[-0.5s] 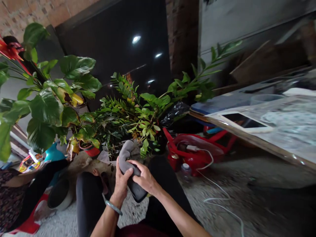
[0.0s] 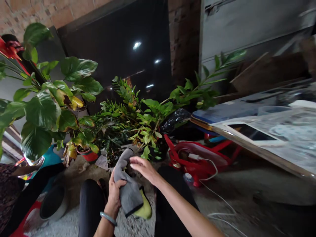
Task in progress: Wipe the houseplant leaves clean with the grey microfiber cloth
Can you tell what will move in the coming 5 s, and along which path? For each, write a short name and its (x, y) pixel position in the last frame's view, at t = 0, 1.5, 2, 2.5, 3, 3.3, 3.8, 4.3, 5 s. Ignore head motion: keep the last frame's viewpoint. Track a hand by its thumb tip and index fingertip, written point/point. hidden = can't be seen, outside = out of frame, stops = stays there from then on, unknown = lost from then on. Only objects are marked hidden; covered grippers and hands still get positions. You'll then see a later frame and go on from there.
grey and yellow microfiber cloth: (128, 186) (120, 156) (120, 157) (117, 160) (102, 169) (91, 147) (91, 141) (100, 134) (113, 139)
left hand: (124, 182)/(120, 167) (120, 153)/(121, 139) (119, 156)/(121, 141) (115, 158)/(117, 144) (102, 162)/(100, 151) (93, 146)/(87, 137) (94, 142)/(87, 133) (101, 140)/(93, 130) (113, 143)/(113, 131)
right hand: (130, 166)/(127, 160) (132, 140)/(128, 142) (133, 140)/(129, 141) (131, 142)/(127, 142) (131, 143)/(127, 142) (131, 142)/(127, 142) (132, 142)/(128, 141) (131, 142)/(129, 142) (131, 145)/(128, 143)

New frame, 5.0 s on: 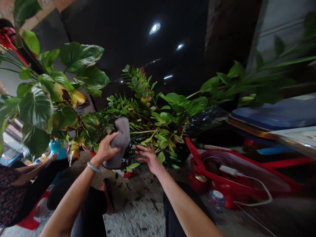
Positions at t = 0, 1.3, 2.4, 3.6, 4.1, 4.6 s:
grey and yellow microfiber cloth: (118, 143) (100, 144) (94, 149) (112, 165) (117, 153) (113, 145)
left hand: (118, 148)/(118, 133) (96, 149)/(92, 136) (94, 150)/(89, 146) (112, 162)/(109, 150) (118, 155)/(117, 142) (116, 149)/(114, 137)

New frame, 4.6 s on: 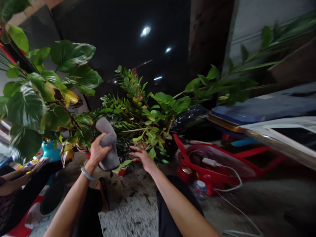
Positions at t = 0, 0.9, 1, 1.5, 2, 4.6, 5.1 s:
grey and yellow microfiber cloth: (108, 144) (110, 145) (112, 156) (119, 156) (120, 172) (117, 154) (97, 158)
left hand: (110, 148)/(108, 136) (110, 147)/(105, 136) (114, 153)/(111, 142) (121, 148)/(117, 138) (119, 163)/(112, 152) (99, 154)/(106, 154) (100, 156)/(107, 153)
right hand: (132, 153)/(129, 148) (140, 168)/(137, 158) (149, 175)/(146, 164) (166, 184)/(162, 174) (132, 190)/(133, 170) (113, 152)/(118, 153) (98, 161)/(101, 161)

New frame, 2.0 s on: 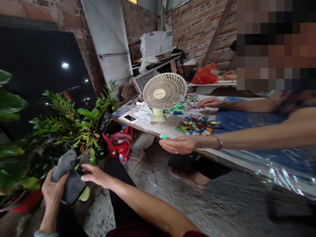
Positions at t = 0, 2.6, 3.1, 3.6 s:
grey and yellow microfiber cloth: (70, 179) (64, 165) (42, 181) (58, 181)
left hand: (67, 171)/(59, 168) (43, 186)/(53, 179) stops
right hand: (82, 181)/(80, 169) (59, 165)/(65, 165) (44, 181)/(48, 182) (51, 176)/(52, 177)

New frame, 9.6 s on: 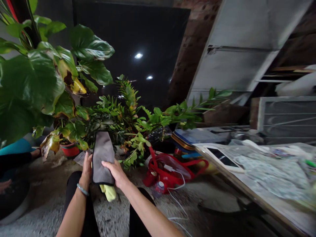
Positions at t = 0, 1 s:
grey and yellow microfiber cloth: (103, 160) (102, 153)

